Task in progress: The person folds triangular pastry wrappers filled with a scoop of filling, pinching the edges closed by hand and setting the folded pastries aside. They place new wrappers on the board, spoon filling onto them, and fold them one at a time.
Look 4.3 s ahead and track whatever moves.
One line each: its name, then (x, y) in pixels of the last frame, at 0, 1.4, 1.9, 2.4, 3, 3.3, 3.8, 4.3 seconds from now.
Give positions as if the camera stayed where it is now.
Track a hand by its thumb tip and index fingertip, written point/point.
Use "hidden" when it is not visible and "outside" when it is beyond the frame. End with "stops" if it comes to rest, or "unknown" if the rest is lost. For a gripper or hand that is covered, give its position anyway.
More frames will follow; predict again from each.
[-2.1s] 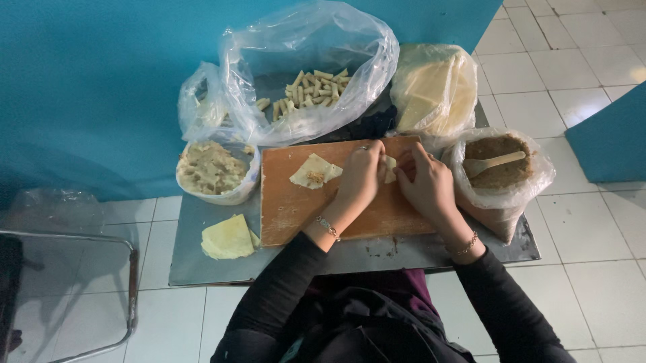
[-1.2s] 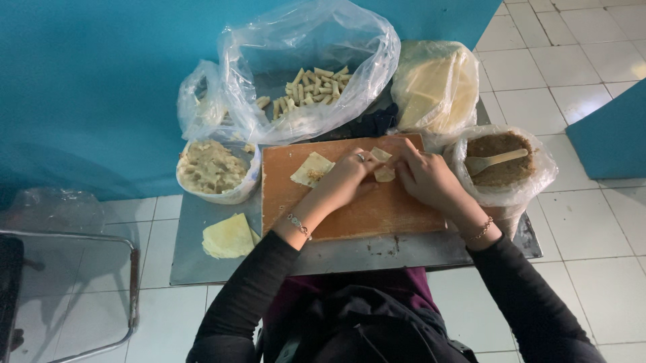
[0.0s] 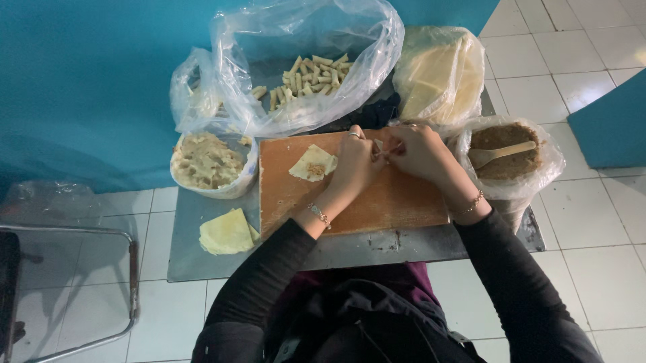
filled pastry wrapper: (381, 149) (380, 148) (380, 149) (377, 148) (377, 145) (375, 144) (371, 136) (378, 134)
filled pastry wrapper: (313, 164) (313, 164) (313, 164) (313, 164) (313, 164) (313, 164) (336, 163) (319, 165)
left hand: (385, 156)/(376, 158) (369, 153)/(374, 150) (368, 152)/(374, 151) (364, 148)/(366, 150) (361, 149)/(364, 149) (361, 149)/(372, 140) (335, 165)/(337, 155) (298, 176)/(301, 168)
right hand: (389, 156)/(389, 144) (385, 156)/(384, 151) (386, 159)/(383, 155) (391, 156)/(383, 148) (389, 155)/(382, 142) (388, 154)/(382, 142) (386, 144)/(376, 120) (382, 136)/(378, 130)

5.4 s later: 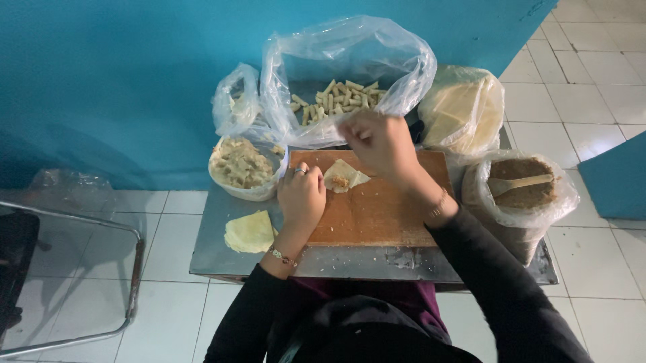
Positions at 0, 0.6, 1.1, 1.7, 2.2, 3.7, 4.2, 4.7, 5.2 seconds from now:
left hand: (321, 177)/(317, 179) (330, 174)/(330, 167) (339, 177)/(344, 164) (340, 177)/(339, 171) (343, 179)/(341, 178) (337, 185)/(339, 179) (341, 190)/(337, 179) (346, 173)/(337, 174) (343, 173)/(338, 171)
right hand: (345, 132)/(343, 125) (359, 181)/(367, 179) (357, 171)/(359, 164) (352, 171)/(352, 153) (358, 174)/(350, 158) (345, 196)/(343, 164) (347, 183)/(345, 168) (342, 177)/(339, 169) (337, 178)/(338, 170)

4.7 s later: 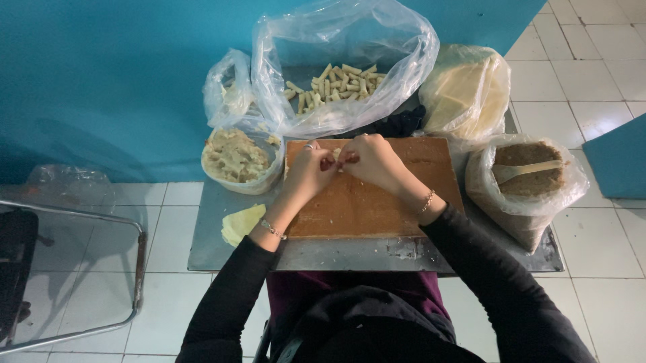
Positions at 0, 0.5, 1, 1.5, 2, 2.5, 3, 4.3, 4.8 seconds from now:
filled pastry wrapper: (337, 158) (337, 159) (335, 160) (338, 160) (336, 158) (340, 158) (337, 154) (336, 148) (331, 145)
left hand: (345, 162)/(336, 163) (342, 162)/(337, 159) (336, 172)/(337, 166) (337, 169)/(333, 165) (331, 169)/(333, 160) (336, 163)/(335, 159) (336, 159)/(334, 157) (335, 154)/(338, 144) (316, 174)/(322, 165)
right hand: (341, 166)/(338, 158) (336, 167)/(337, 158) (332, 166)/(336, 158) (352, 166)/(342, 158) (346, 168)/(340, 159) (342, 166)/(341, 161) (343, 166)/(340, 162) (349, 158)/(337, 148) (344, 153)/(336, 142)

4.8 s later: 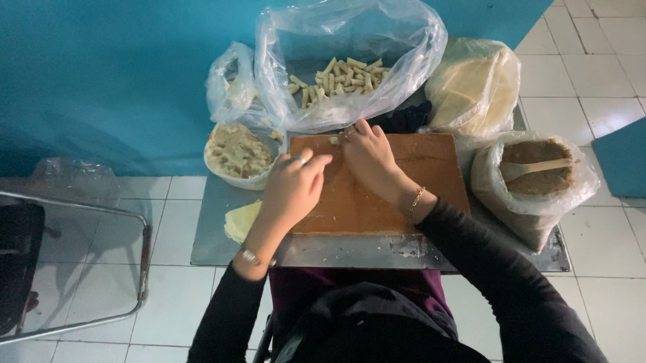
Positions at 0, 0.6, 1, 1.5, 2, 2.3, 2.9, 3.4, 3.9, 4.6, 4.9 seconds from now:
filled pastry wrapper: (335, 140) (312, 144) hidden hidden hidden hidden hidden hidden hidden hidden hidden
small stack of triangular wrappers: (240, 220) (253, 222) (255, 222) (253, 221) (293, 239) (310, 235) (315, 242) (299, 256) (282, 246) (285, 238) (284, 236)
triangular pastry wrapper: hidden hidden hidden hidden hidden hidden (336, 234) (363, 258) (394, 229) (488, 208) (449, 198)
left hand: (319, 170)/(325, 160) (246, 218)/(234, 203) (246, 216)/(238, 208) (247, 216)/(240, 213) (270, 221)/(277, 212) (303, 217)/(307, 208) (310, 231)/(306, 220) (278, 251)/(279, 233) (262, 238)/(263, 224) (266, 226)/(266, 215) (264, 220)/(264, 211)
right hand: (347, 149)/(339, 137) (327, 153)/(323, 140) (306, 96)/(303, 52) (301, 214)/(292, 194) (304, 257)/(313, 221) (329, 253)/(337, 218) (346, 245)/(345, 237) (382, 256)/(389, 255) (410, 230)/(408, 220) (503, 202)/(513, 180) (438, 198)/(451, 181)

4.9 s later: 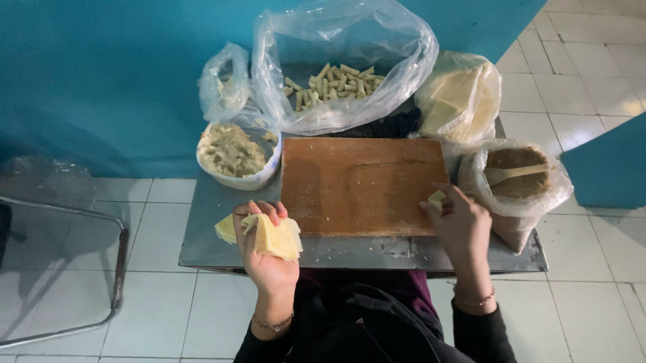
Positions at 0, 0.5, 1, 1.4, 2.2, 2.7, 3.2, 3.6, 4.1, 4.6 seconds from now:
small stack of triangular wrappers: (276, 237) (280, 236) (323, 220) (361, 219) (379, 213) (475, 190) (464, 191) (458, 191) (370, 204) (354, 214)
triangular pastry wrapper: (437, 201) (418, 204) (427, 211) stops
triangular pastry wrapper: hidden hidden hidden hidden (359, 225) (412, 203) (388, 214) (382, 217) (376, 223) (376, 223)
left hand: (255, 221)/(254, 212) (264, 220)/(265, 212) (306, 214)/(302, 207) (342, 225)/(349, 206) (346, 221)/(337, 212) (376, 208)/(378, 197) (358, 210)/(357, 200) (346, 212)/(346, 199) (345, 226)/(364, 195) (344, 215)/(357, 193)
right hand: (425, 203)/(437, 186) (401, 208)/(414, 188) (458, 200)/(458, 192) (353, 246)/(369, 218) (391, 215)/(385, 215) (496, 194)/(488, 192) (485, 194)/(478, 191) (478, 192)/(471, 189) (382, 224)/(381, 216) (378, 219)/(375, 216)

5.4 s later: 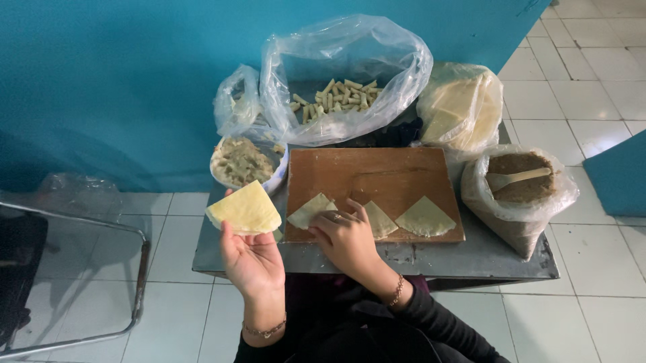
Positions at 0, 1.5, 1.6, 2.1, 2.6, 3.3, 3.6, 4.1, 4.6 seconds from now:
small stack of triangular wrappers: (245, 210) (313, 222) (315, 222) (316, 219) (315, 218) (316, 219) (308, 225) (346, 226) (366, 231)
triangular pastry wrapper: (378, 221) hidden (353, 219) (363, 214) (366, 216) (376, 220) stops
left hand: (222, 222)/(229, 193) (327, 225)/(319, 220) (325, 223)/(317, 218) (325, 220)/(316, 216) (325, 219)/(315, 216) (326, 222)/(316, 216) (316, 219)/(314, 216) (325, 220)/(344, 205) (362, 244)/(370, 214)
right hand: (313, 229)/(316, 226) (350, 235)/(346, 228) (352, 242)/(344, 234) (351, 246)/(335, 226) (354, 252)/(331, 242) (333, 264)/(329, 242) (322, 298)/(317, 290) (373, 262)/(370, 252) (370, 248)/(377, 236)

